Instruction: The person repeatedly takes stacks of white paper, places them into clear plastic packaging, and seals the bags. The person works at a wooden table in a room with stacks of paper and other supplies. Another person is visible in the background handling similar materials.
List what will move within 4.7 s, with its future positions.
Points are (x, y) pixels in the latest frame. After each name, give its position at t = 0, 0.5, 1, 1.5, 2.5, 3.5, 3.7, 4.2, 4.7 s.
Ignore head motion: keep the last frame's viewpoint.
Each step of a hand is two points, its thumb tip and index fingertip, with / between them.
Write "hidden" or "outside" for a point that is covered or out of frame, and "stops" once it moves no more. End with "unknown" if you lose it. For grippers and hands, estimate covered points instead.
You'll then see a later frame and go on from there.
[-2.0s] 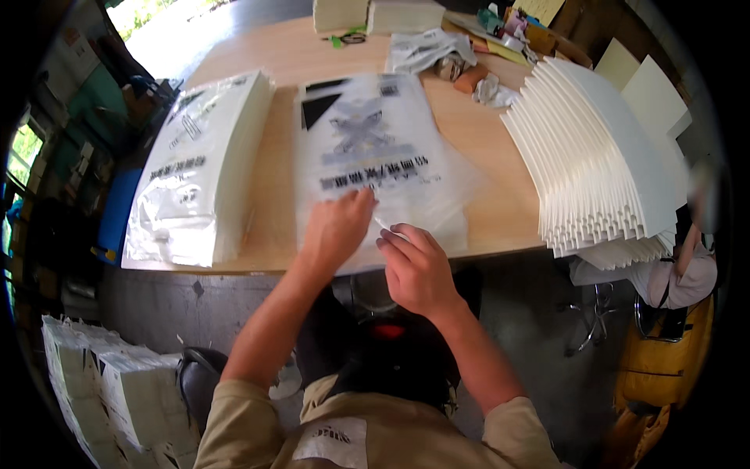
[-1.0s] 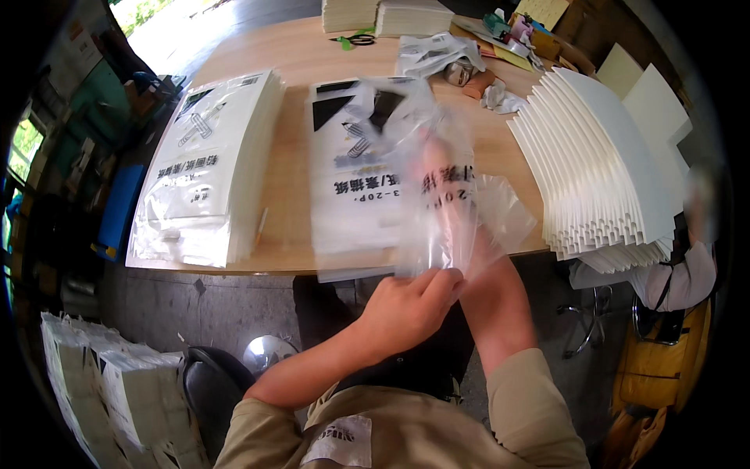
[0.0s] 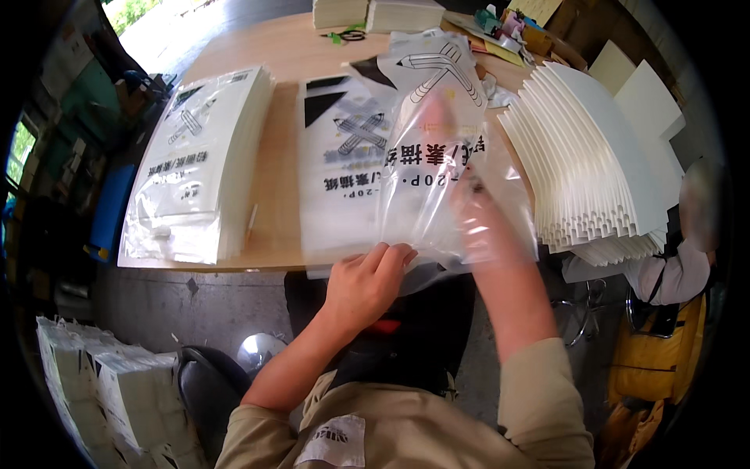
clear printed plastic bag: (443, 155) (437, 165) (401, 145) (403, 156) (400, 144) stops
sheaf of white paper: (621, 138) (621, 138) (621, 138) (621, 138) (620, 166) (580, 215) (574, 217) (551, 249) (507, 225)
left hand: (409, 262)/(405, 260) (398, 244)/(398, 241) (364, 183)/(364, 182) (369, 213)/(374, 192) (569, 186)/(566, 191) (582, 169)/(577, 167) (576, 176)/(572, 176) (499, 261)/(499, 240) (446, 344)/(459, 311)
right hand: (448, 81)/(432, 70) (421, 72)/(415, 61) (359, 151)/(362, 120) (629, 246)/(644, 236) (636, 246)/(642, 240) (668, 257)/(658, 252) (655, 246)/(638, 242) (602, 335)/(601, 317) (531, 330)/(541, 306)

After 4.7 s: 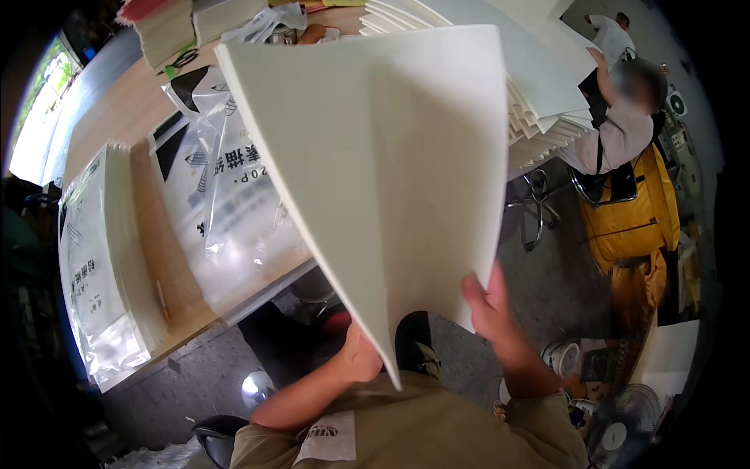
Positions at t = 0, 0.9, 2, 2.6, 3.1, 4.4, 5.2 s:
clear printed plastic bag: (240, 164) (240, 164) (261, 163) (265, 126) (349, 164) (280, 162) (286, 184)
sheaf of white paper: (393, 176) (410, 203) (464, 201) (357, 223) (384, 194) (279, 163) (287, 185)
left hand: (375, 336)/(379, 291) (423, 312)/(388, 247) (268, 259)/(268, 242) (304, 186)/(296, 179) (445, 283)/(461, 250) (319, 245)/(319, 221) (346, 237)/(343, 235)
right hand: (465, 279)/(466, 247) (445, 318)/(446, 269) (502, 267)/(495, 247) (459, 300)/(463, 286) (436, 259)/(439, 247) (309, 173)/(322, 129) (384, 240)/(383, 244)

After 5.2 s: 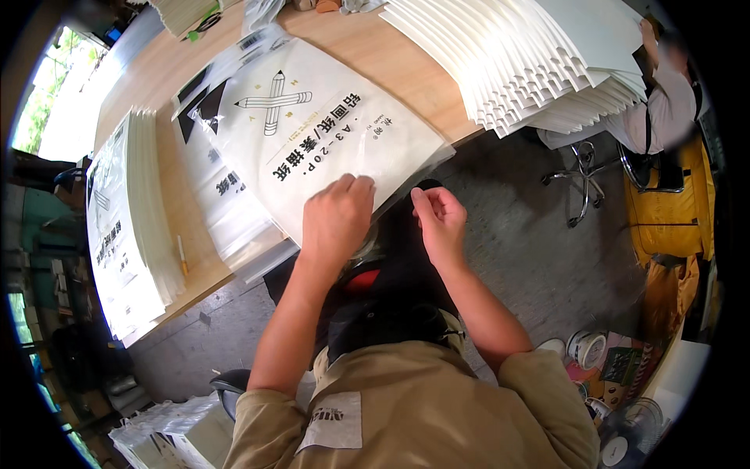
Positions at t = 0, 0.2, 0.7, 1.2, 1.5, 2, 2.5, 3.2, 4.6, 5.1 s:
clear printed plastic bag: (311, 135) (314, 135) (313, 135) (306, 137) (309, 146) (308, 138) (310, 112) (96, 220) (114, 230) (114, 230)
sheaf of white paper: (311, 135) (314, 135) (313, 135) (305, 134) (308, 138) (306, 132) (306, 107) (95, 216) (113, 228) (113, 228)
clear printed plastic bag: (225, 188) (225, 188) (225, 188) (225, 188) (225, 188) (225, 188) (225, 188) (225, 188) (225, 188) (265, 164)
left hand: (370, 191)/(367, 188) (374, 188)/(372, 173) (372, 209)/(376, 193) (343, 216)/(342, 212) (326, 255)/(324, 243) (265, 241)/(271, 227) (279, 195)/(254, 155) (95, 299)/(82, 288) (164, 324)/(141, 307) (282, 262)/(278, 250)
right hand: (413, 197)/(412, 201) (399, 210)/(411, 204) (391, 209)/(387, 215) (407, 218)/(384, 235) (433, 158)/(428, 170) (400, 139)/(416, 128) (405, 126)/(409, 131) (128, 233)/(132, 219) (308, 235)/(301, 215) (349, 229)/(344, 231)

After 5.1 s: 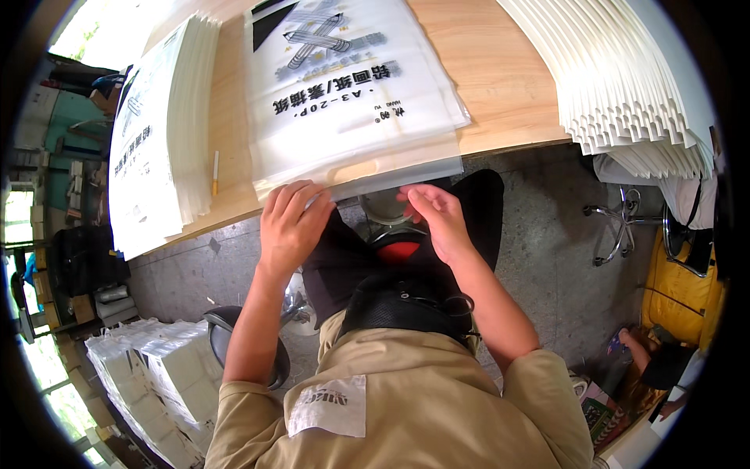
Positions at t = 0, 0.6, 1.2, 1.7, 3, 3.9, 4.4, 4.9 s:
clear printed plastic bag: (346, 94) (352, 92) (351, 93) (348, 94) (342, 84) (364, 70) (384, 95) (478, 66)
left hand: (328, 208)/(329, 194) (364, 196)/(363, 173) (359, 172)/(353, 169) (354, 172)/(336, 172) (378, 110)/(365, 117) (425, 166)/(431, 158) (474, 265)/(489, 244) (316, 140)/(308, 107)
right hand: (411, 193)/(404, 194) (401, 175)/(397, 177) (395, 177)/(390, 177) (375, 184)/(378, 186) (385, 167)/(377, 136) (345, 93)/(343, 66) (382, 99)/(388, 54) (400, 51)/outside

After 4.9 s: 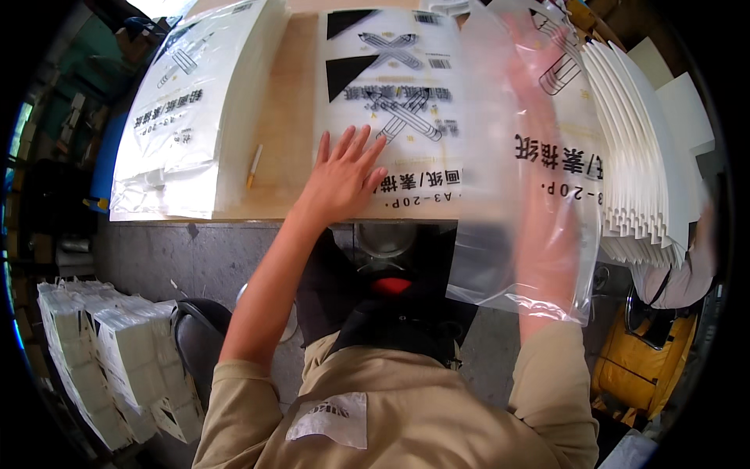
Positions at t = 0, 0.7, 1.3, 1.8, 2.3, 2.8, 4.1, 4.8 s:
clear printed plastic bag: (533, 158) (523, 162) (490, 161) (428, 120) (428, 116) (433, 112) stops
sheaf of white paper: (650, 135) (650, 135) (650, 135) (650, 135) (650, 135) (650, 135) (671, 168) (663, 174)
pile of printed plastic bags: (393, 135) (393, 121) (384, 120) stops
left hand: (379, 169)/(379, 135) (387, 108)/(391, 83) (411, 90)/(417, 91) (369, 77)/(370, 86) (357, 66)/(358, 74) (359, 81)/(346, 66) (304, 128)/(302, 117) (308, 129)/(306, 117)
right hand: (489, 127)/(516, 89) (491, 41)/(514, 27) (494, 53)/(485, 31) (436, 131)/(441, 110) (465, 208)/(484, 168) (479, 289)/(485, 269) (670, 244)/(662, 250) (669, 254)/(658, 268)

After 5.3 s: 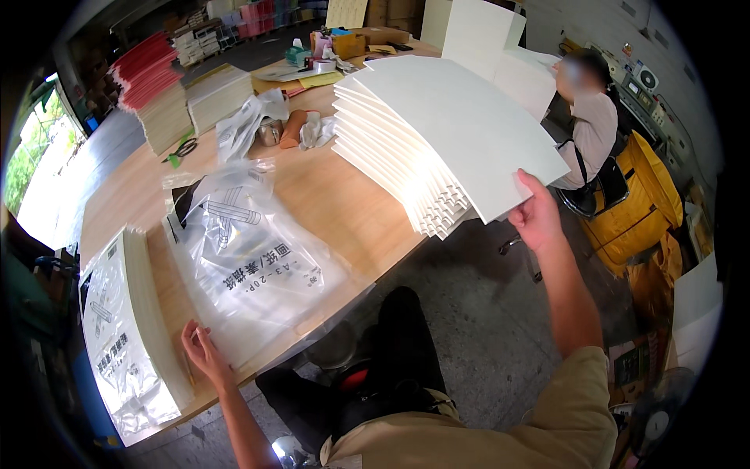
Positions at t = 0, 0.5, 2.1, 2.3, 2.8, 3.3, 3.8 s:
sheaf of white paper: (463, 127) (479, 141) (277, 286) (293, 298) (295, 291) (299, 291) (281, 315)
left hand: (198, 330)/(193, 321) (199, 329)/(194, 321) (248, 369)/(236, 351) (258, 381)/(244, 365) (288, 402)/(285, 357) (338, 389)/(275, 325) (346, 383)/(304, 343)
right hand: (523, 169)/(516, 179) (547, 187)/(541, 189) (398, 309)/(384, 277) (405, 314)/(392, 281) (374, 378)/(370, 339) (358, 414)/(332, 333) (370, 377)/(340, 323)

